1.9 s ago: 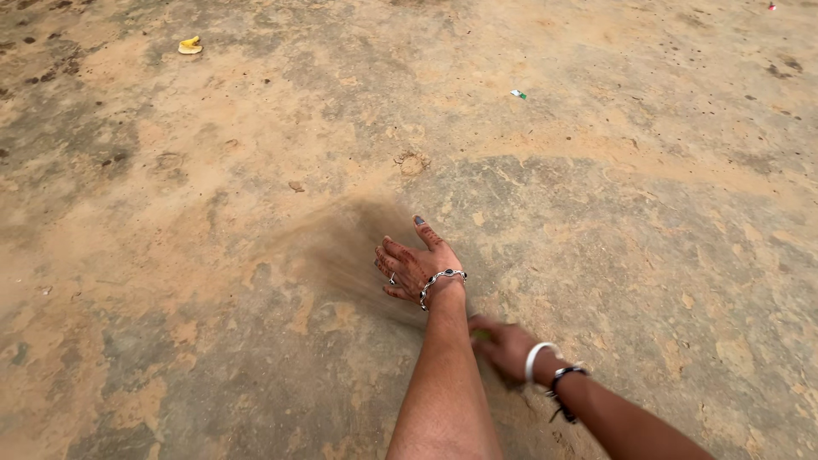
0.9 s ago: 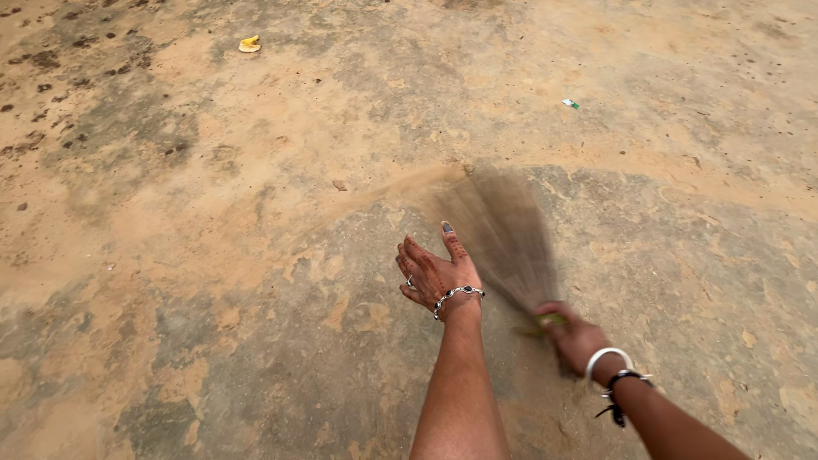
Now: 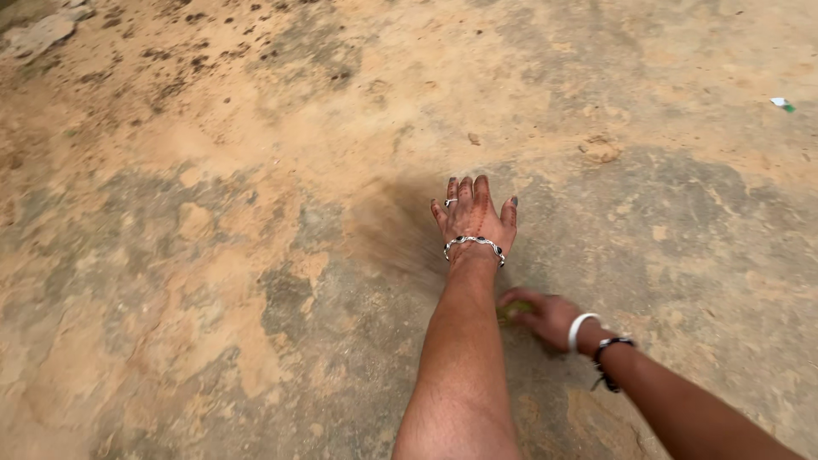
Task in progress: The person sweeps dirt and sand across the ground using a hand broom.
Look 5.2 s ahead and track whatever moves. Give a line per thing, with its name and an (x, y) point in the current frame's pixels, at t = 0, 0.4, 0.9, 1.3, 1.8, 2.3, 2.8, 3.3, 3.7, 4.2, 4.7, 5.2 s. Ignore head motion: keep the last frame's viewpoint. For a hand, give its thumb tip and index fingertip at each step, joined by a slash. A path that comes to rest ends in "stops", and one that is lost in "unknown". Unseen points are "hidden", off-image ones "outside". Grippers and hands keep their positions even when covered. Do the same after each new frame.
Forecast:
stick hand broom: (415, 249) (707, 211) (430, 234) (456, 203) (656, 213) (378, 297) (669, 204) (372, 243) (691, 221) (373, 210) (582, 181) (460, 185)
left hand: (509, 204)/(476, 180) (432, 202)/(401, 181) (310, 220)/(292, 207) (296, 233)/(276, 214) (304, 239)/(290, 218) (356, 240)/(343, 224) (360, 239)/(348, 226) (390, 200)/(377, 184) (422, 189)/(408, 175) (454, 187)/(440, 162) (451, 191)/(435, 159) (391, 182)/(366, 147)
right hand: (516, 317)/(508, 305) (664, 258)/(675, 250) (482, 289)/(476, 280) (476, 279)/(473, 269) (647, 273)/(645, 270) (426, 352)/(417, 346) (630, 257)/(628, 252) (430, 285)/(419, 269) (624, 261)/(635, 254) (451, 289)/(446, 284) (549, 237)/(552, 238) (480, 247)/(478, 246)

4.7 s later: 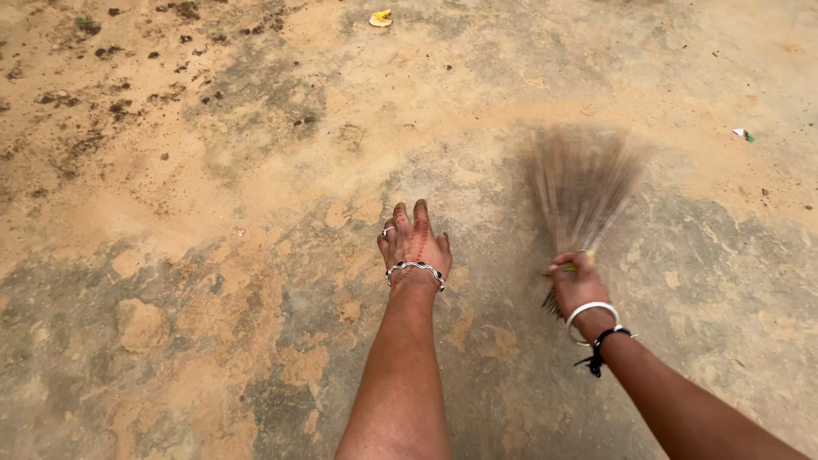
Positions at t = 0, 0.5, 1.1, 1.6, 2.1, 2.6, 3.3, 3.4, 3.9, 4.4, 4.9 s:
stick hand broom: (579, 202) (446, 220) (266, 278) (380, 172) (276, 282) (463, 152) (431, 181) (458, 186) (328, 222) (220, 304) (513, 159)
left hand: (441, 234)/(416, 200) (372, 235)/(336, 198) (331, 240)/(294, 208) (230, 282)/(178, 261) (213, 309)/(161, 299) (207, 327)/(156, 321) (177, 397)/(126, 380) (176, 397)/(122, 377) (216, 374)/(163, 353) (216, 347)/(165, 334) (219, 330)/(171, 318)
right hand: (554, 267)/(556, 266) (479, 287)/(476, 285) (371, 336)/(367, 328) (383, 244)/(388, 238) (349, 325)/(347, 320) (442, 210)/(442, 209) (396, 241)/(397, 237) (404, 246)/(409, 239) (358, 280)/(354, 276) (291, 336)/(286, 334) (479, 208)/(483, 202)

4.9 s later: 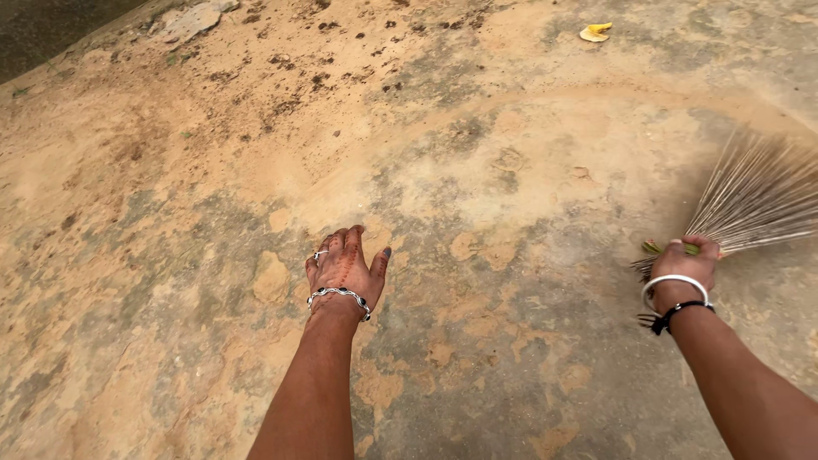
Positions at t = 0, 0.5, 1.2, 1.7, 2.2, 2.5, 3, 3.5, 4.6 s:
stick hand broom: (741, 204) outside outside outside outside outside outside outside (641, 222)
left hand: (385, 250)/(356, 225) (563, 226)/(542, 194) (731, 270)/(706, 228) outside/(792, 268) outside/(791, 285) (766, 305)/(734, 259) (744, 288)/(711, 247) (666, 262)/(641, 225) (565, 189)/(524, 154)
right hand: (664, 244)/(671, 240) (810, 352)/(815, 348) outside outside outside outside outside outside (624, 339)/(643, 325)

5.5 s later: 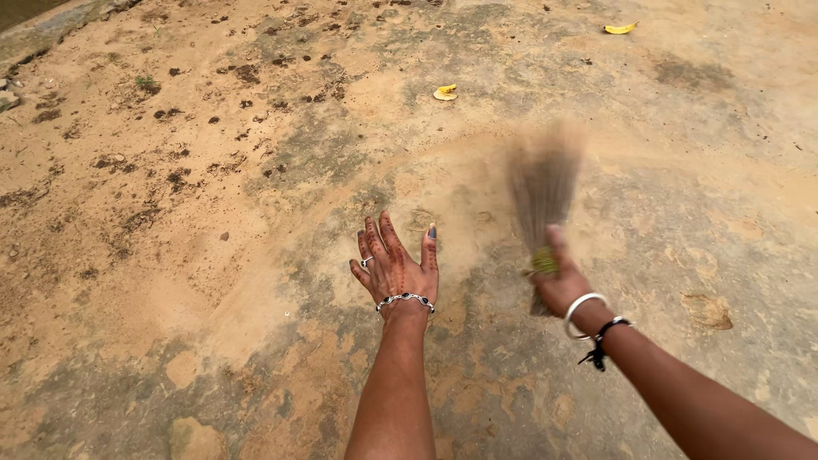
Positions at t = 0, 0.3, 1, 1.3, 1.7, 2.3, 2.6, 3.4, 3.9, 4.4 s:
stick hand broom: (543, 204) (316, 269) (473, 187) (218, 298) (366, 237) (145, 364) (333, 240) (181, 328) (440, 188) (231, 321)
left hand: (428, 233)/(379, 216) (403, 240)/(353, 216) (343, 248)/(296, 239) (320, 259)/(269, 252) (266, 294)/(204, 295) (253, 304)/(190, 310) (250, 308)/(191, 317) (232, 325)/(176, 331) (234, 334)/(180, 343) (232, 328)/(176, 339)
right hand: (533, 282)/(548, 229) (424, 357)/(408, 334) (460, 258)/(467, 237) (334, 366)/(333, 354) (411, 298)/(406, 294) (315, 370)/(310, 368) (388, 292)/(384, 289) (304, 356)/(298, 356) (411, 251)/(414, 243) (334, 352)/(327, 350)

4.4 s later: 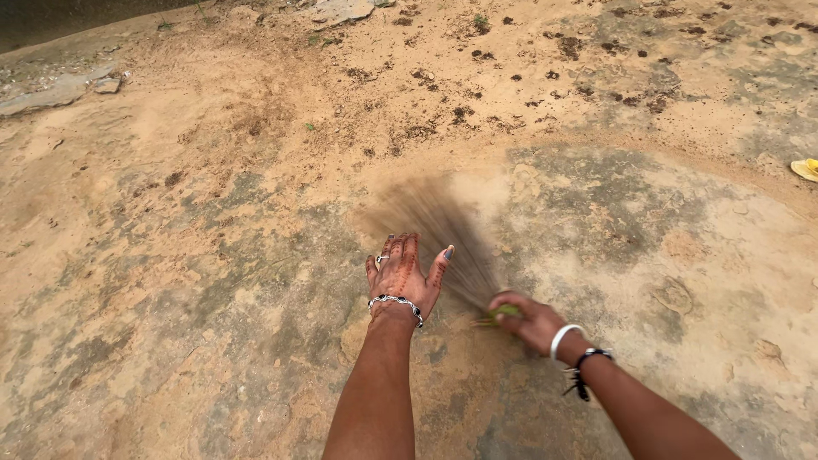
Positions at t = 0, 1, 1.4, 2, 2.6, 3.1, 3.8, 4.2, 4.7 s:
stick hand broom: (445, 245) (495, 215) (676, 221) (575, 218) (395, 257) (659, 229) outside (699, 295) (806, 314)
left hand: (451, 251)/(413, 233) (448, 247)/(412, 231) (446, 252)/(411, 236) (428, 262)/(391, 244) (431, 269)/(391, 245) (455, 249)/(413, 226) (529, 239)/(488, 218) (643, 270)/(597, 240) (652, 272)/(610, 242)
right hand: (498, 324)/(494, 318) (527, 284)/(523, 278) (610, 267)/(614, 261) (585, 280)/(582, 273) (473, 326)/(452, 301) (573, 265)/(588, 254) (771, 342)/(785, 334) (747, 399)/(736, 382) (814, 423)/(809, 401)

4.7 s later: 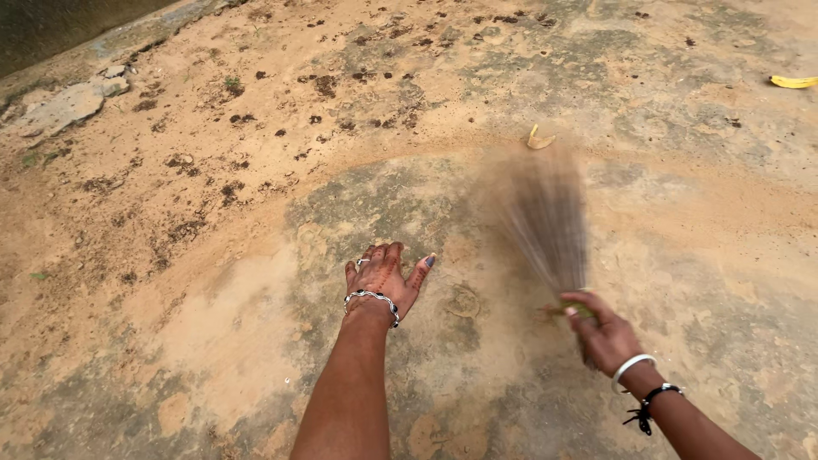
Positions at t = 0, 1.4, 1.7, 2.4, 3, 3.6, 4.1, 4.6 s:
stick hand broom: (550, 236) (724, 275) (771, 346) (776, 299) (339, 293) (740, 322) (670, 228) (459, 212)
left hand: (430, 257)/(398, 242) (423, 255)/(389, 241) (431, 254)/(400, 242) (429, 249)/(396, 236) (422, 248)/(389, 238) (420, 244)/(388, 233) (431, 240)/(404, 233) (407, 206)/(374, 173)
right hand: (581, 314)/(576, 299) (690, 341)/(687, 337) (644, 338)/(650, 342) (722, 337)/(719, 335) (439, 343)/(432, 343) (712, 327)/(731, 331) (593, 284)/(615, 278) (461, 305)/(476, 283)

